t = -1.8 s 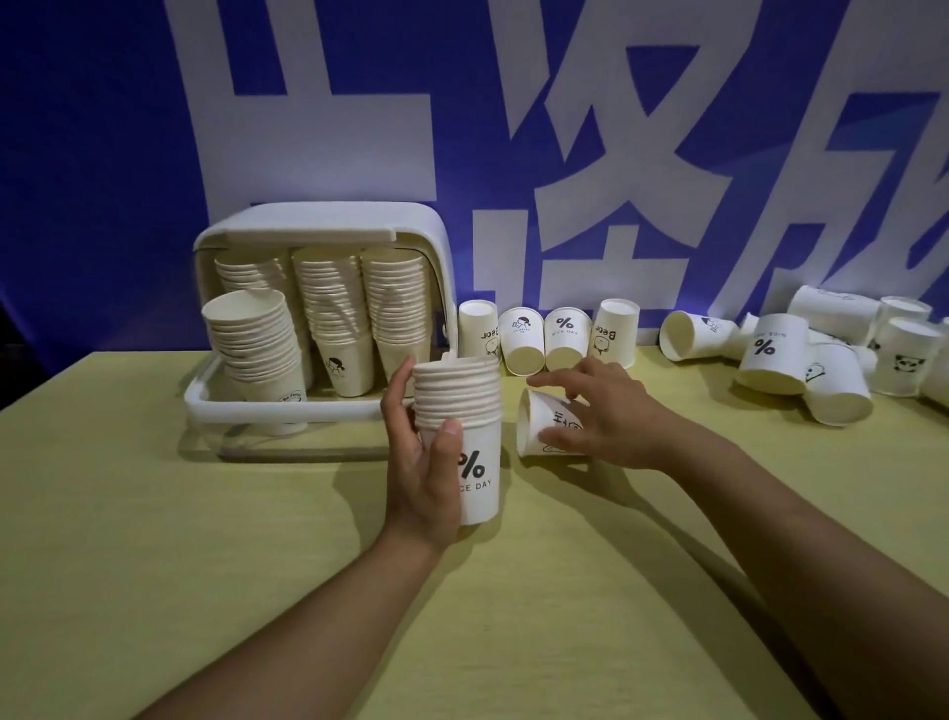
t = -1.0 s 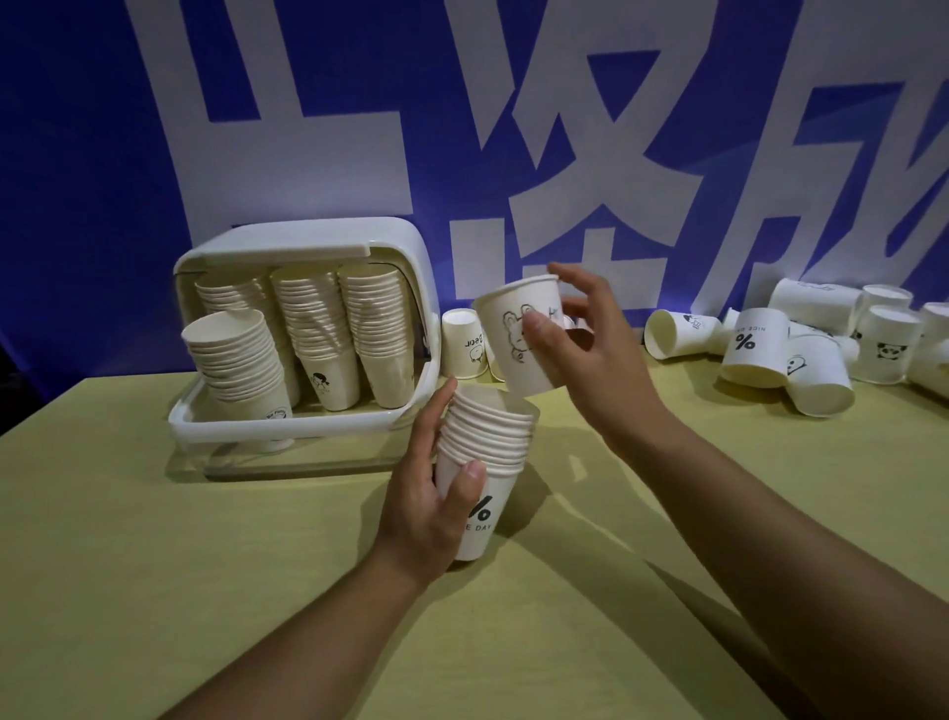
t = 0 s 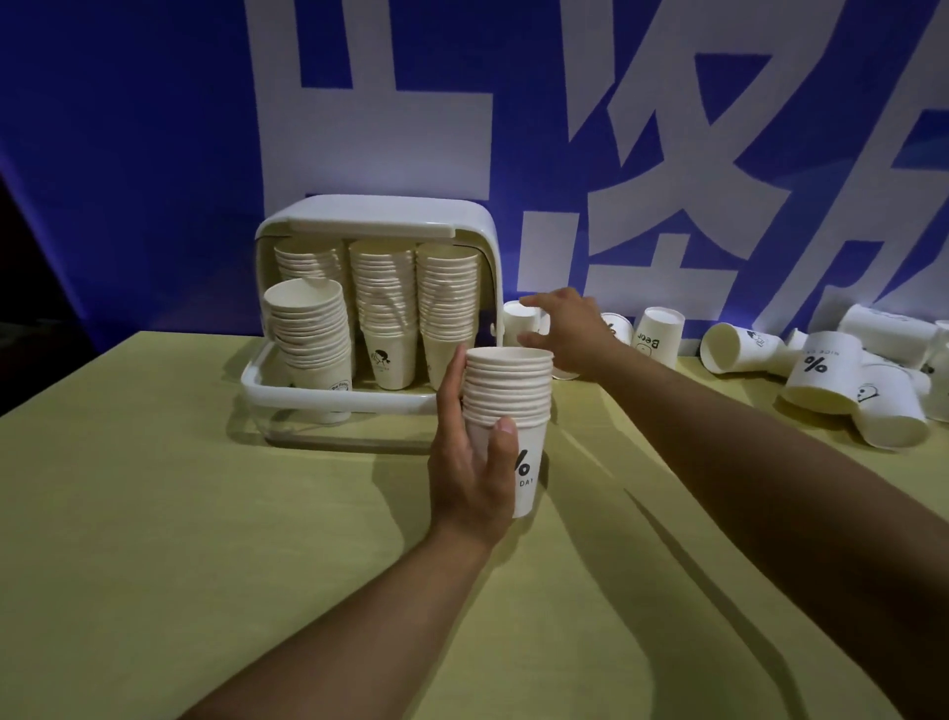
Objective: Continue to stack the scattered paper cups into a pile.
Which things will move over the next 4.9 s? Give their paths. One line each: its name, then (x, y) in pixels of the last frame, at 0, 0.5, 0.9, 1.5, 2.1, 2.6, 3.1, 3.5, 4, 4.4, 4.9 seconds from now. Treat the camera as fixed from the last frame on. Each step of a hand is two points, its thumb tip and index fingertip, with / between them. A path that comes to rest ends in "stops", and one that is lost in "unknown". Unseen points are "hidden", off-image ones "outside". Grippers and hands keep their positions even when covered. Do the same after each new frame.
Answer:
stack of white paper cups with % logo: (507, 430) (515, 430) (529, 437) (520, 436) (514, 429) (515, 426) (525, 431) (544, 451) (541, 469) (508, 441) (506, 437)
paper cup with deer print: (519, 324) (529, 323) (546, 307) (519, 339) hidden hidden hidden hidden hidden hidden hidden
paper cup with girl drawing: (602, 336) (602, 336) (602, 336) (602, 336) (602, 336) (556, 320) (627, 255) hidden hidden hidden hidden
left hand: (510, 411)/(465, 346) (516, 414)/(473, 344) (528, 420)/(492, 349) (520, 416)/(482, 354) (515, 414)/(474, 351) (514, 414)/(474, 347) (523, 418)/(487, 351) (548, 439)/(510, 354) (553, 445)/(497, 356) (526, 418)/(458, 347) (514, 418)/(460, 345)
right hand: (519, 336)/(524, 302) (529, 309)/(538, 309) (577, 287)/(612, 241) (558, 318)/(538, 292) (539, 373)/(537, 332) (541, 357)/(549, 346) (574, 295)/(619, 231) (553, 353)/(583, 260) (556, 367)/(578, 313) (596, 319)/(582, 310) (595, 345)/(620, 325)

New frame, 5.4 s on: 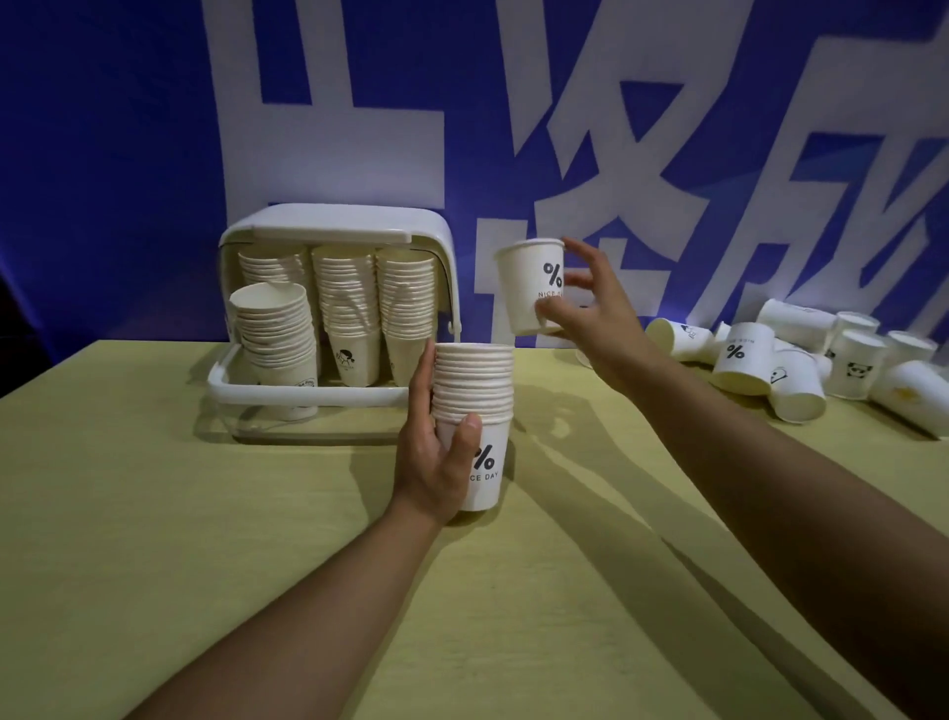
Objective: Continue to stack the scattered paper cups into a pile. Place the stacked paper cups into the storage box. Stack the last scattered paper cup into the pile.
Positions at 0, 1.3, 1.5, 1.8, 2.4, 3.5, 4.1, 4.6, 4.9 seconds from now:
stack of white paper cups with % logo: (473, 425) (355, 302) (364, 302) (355, 347) (348, 339) hidden hidden hidden hidden
paper cup with % Nice Day print: (744, 358) (744, 358) (744, 358) (744, 358) (744, 358) (746, 358) (748, 345) (704, 393) (720, 403)
left hand: (475, 408)/(431, 341) (381, 305)/(298, 212) (390, 311)/(316, 234) (380, 354)/(326, 297) (382, 330)/(315, 286) (747, 419)/(755, 407) (740, 405)/(746, 394) (722, 371)/(681, 343) (746, 380)/(709, 345)
right hand: (534, 303)/(565, 242) (486, 431)/(470, 425) (486, 429)/(473, 422) (485, 428)/(470, 427) (487, 434)/(470, 434) (748, 339)/(769, 321) (772, 324)/(800, 318) (739, 390)/(742, 372) (788, 406)/(795, 376)

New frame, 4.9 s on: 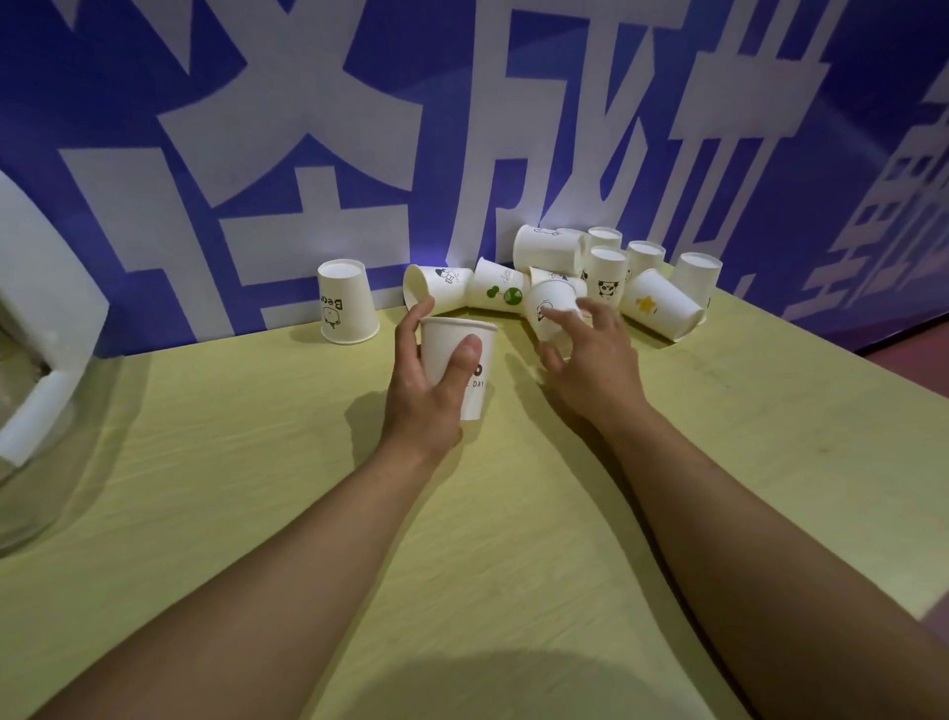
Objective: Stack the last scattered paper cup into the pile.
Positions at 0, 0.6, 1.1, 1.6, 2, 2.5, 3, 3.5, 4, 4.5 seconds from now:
paper cup with % Nice Day print: (458, 367) (486, 385) (476, 380) (501, 381) (606, 324) (604, 331) (591, 328) (603, 333) (605, 339) (586, 322)
paper cup with small panda drawings: (555, 309) (545, 292) (482, 317) hidden hidden hidden hidden hidden hidden hidden
paper cup with yellow star: (660, 304) (660, 304) (660, 304) (650, 297) (657, 303) (624, 246) hidden hidden hidden hidden
white paper cup: (694, 279) (694, 279) (694, 279) (694, 279) (694, 279) (694, 279) (694, 279) (698, 275) (612, 239) (570, 269)
left hand: (476, 334)/(435, 296) (511, 360)/(486, 301) (500, 344)/(448, 277) (516, 363)/(475, 314) (631, 296)/(587, 257) (615, 310)/(576, 261) (604, 305)/(566, 273) (611, 311)/(585, 278) (620, 315)/(587, 263) (590, 296)/(537, 246)
right hand: (542, 345)/(546, 308) (554, 296)/(597, 246) (522, 312)/(509, 280) (638, 295)/(643, 265) (630, 296)/(640, 264) (620, 214)/(631, 196) (675, 261)/(691, 231) (699, 260)/(712, 265) (624, 257)/(666, 205) (607, 275)/(589, 247)

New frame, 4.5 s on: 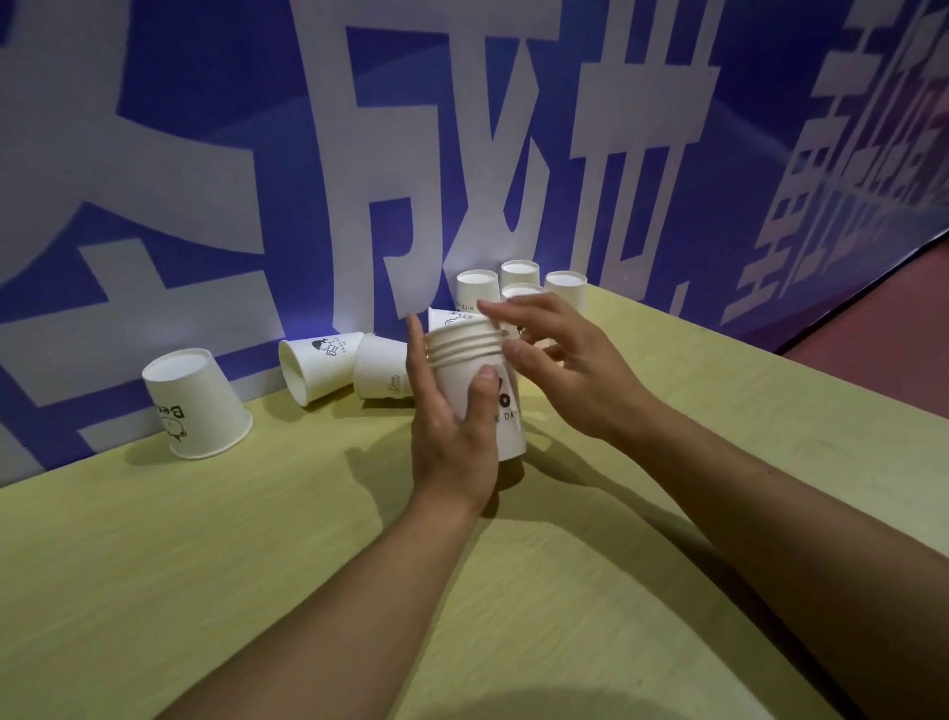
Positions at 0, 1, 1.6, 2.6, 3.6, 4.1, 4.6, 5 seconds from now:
paper cup with % Nice Day print: (482, 407) (496, 415) (515, 426) (489, 412) (511, 422) (478, 400) (475, 401) (505, 421)
paper cup with panda face: (520, 295) (568, 301) (517, 295) hidden hidden hidden hidden hidden
paper cup with round whale logo: (565, 291) hidden hidden (564, 313) (497, 289) hidden hidden hidden
paper cup with % logo: (477, 290) (477, 290) (477, 290) (477, 290) (477, 290) (477, 290) (491, 297) (509, 262)
left hand: (488, 363)/(415, 307) (512, 372)/(473, 329) (541, 380)/(484, 307) (501, 368)/(452, 321) (534, 381)/(471, 299) (484, 369)/(424, 316) (482, 358)/(418, 314) (526, 382)/(485, 317)
right hand: (507, 333)/(482, 298) (579, 295)/(607, 289) (527, 325)/(560, 233) (550, 295)/(563, 291) (519, 314)/(518, 235) (529, 292)/(526, 280) (490, 290)/(497, 281) (528, 263)/(546, 257)

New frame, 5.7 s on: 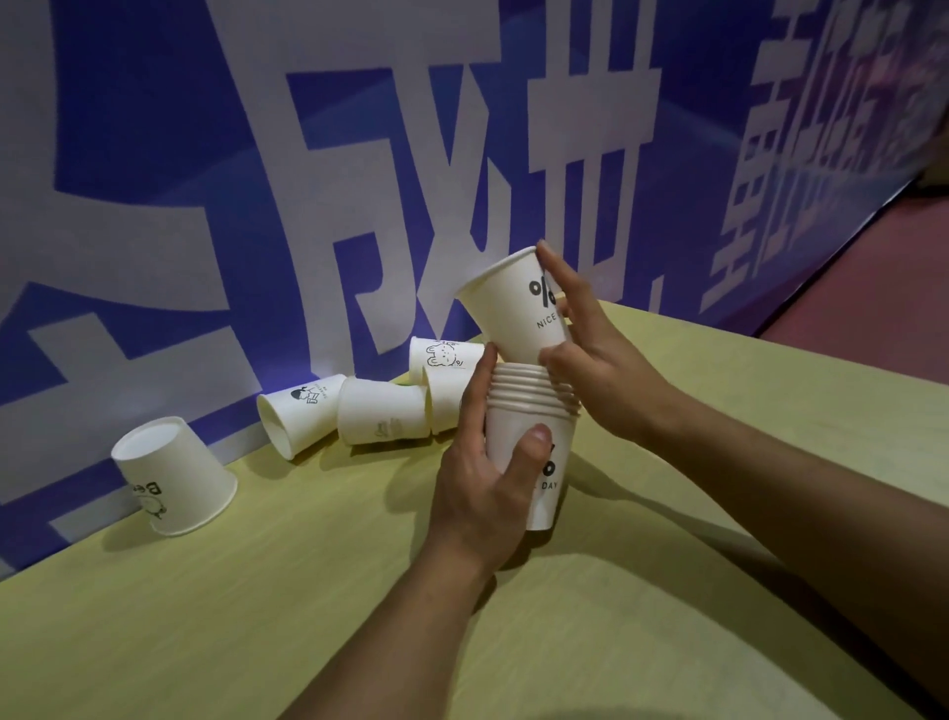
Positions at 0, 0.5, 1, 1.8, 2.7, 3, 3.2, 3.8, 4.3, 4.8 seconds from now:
paper cup with % Nice Day print: (526, 468) (500, 447) (451, 434) (459, 432) (519, 458) (522, 460) (516, 459) (470, 429) (471, 429) (517, 453)
paper cup with % logo: (516, 306) (475, 343) hidden hidden hidden hidden hidden hidden hidden hidden
paper cup with round whale logo: (448, 398) (448, 398) (448, 398) (519, 389) (501, 310) (511, 316) (505, 324) hidden hidden hidden
paper cup with cartoon animal outline: (443, 358) (443, 358) (443, 358) (443, 358) (443, 358) (443, 358) (443, 358) (496, 393) (534, 395) (567, 268)
left hand: (549, 429)/(492, 340) (510, 406)/(428, 336) (451, 400)/(362, 359) (455, 395)/(372, 359) (545, 420)/(478, 337) (551, 423)/(486, 338) (542, 419)/(477, 342) (471, 401)/(388, 350) (476, 402)/(397, 350) (538, 421)/(479, 337)
right hand: (532, 352)/(535, 239) (519, 340)/(502, 312) (492, 414)/(480, 347) (505, 408)/(501, 320) (520, 334)/(521, 263) (524, 333)/(535, 248) (532, 334)/(516, 286) (481, 412)/(478, 368) (526, 406)/(508, 334) (561, 290)/(610, 204)

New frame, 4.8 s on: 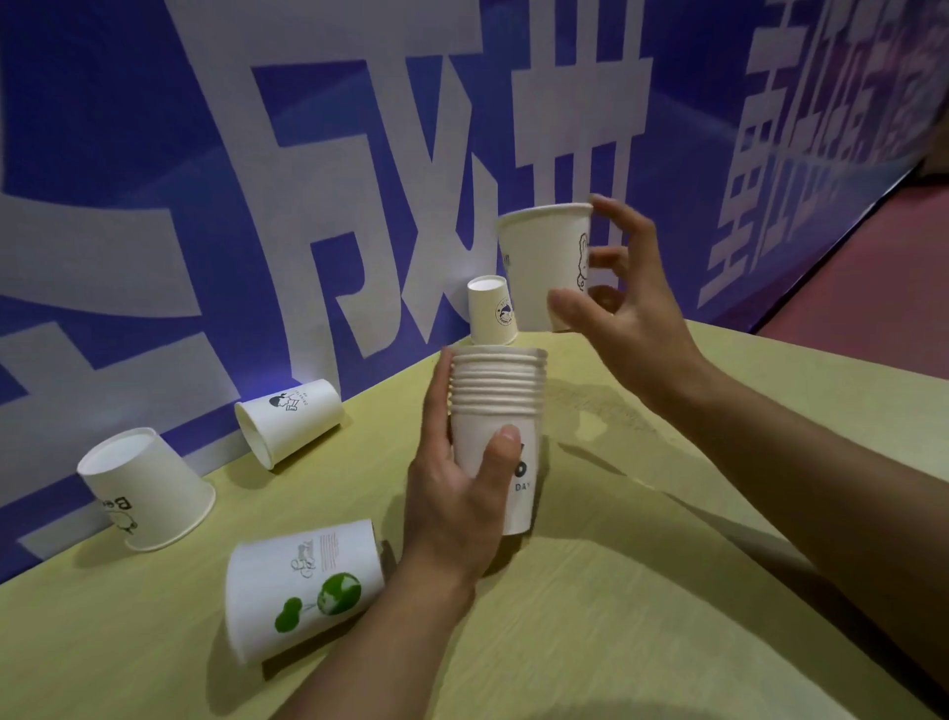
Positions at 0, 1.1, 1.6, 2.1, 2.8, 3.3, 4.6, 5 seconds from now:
paper cup with % Nice Day print: (497, 463) (478, 445) (470, 447) (458, 451) (444, 440) (445, 446) (456, 469) (310, 548)
paper cup with green print: (302, 588) (302, 588) (286, 596) (344, 265) (391, 361) hidden hidden hidden
paper cup with small blue logo: (491, 309) (491, 309) (491, 309) (491, 309) (491, 309) (491, 309) (398, 339) (278, 383)
left hand: (518, 429)/(456, 341) (485, 404)/(421, 359) unknown
right hand: (543, 289)/(593, 198) (426, 362)/(412, 326) (266, 616)/(176, 555) (329, 254)/(329, 159) (398, 311)/(404, 337) (478, 312)/(488, 268) (413, 326)/(395, 286) (283, 351)/(298, 353)

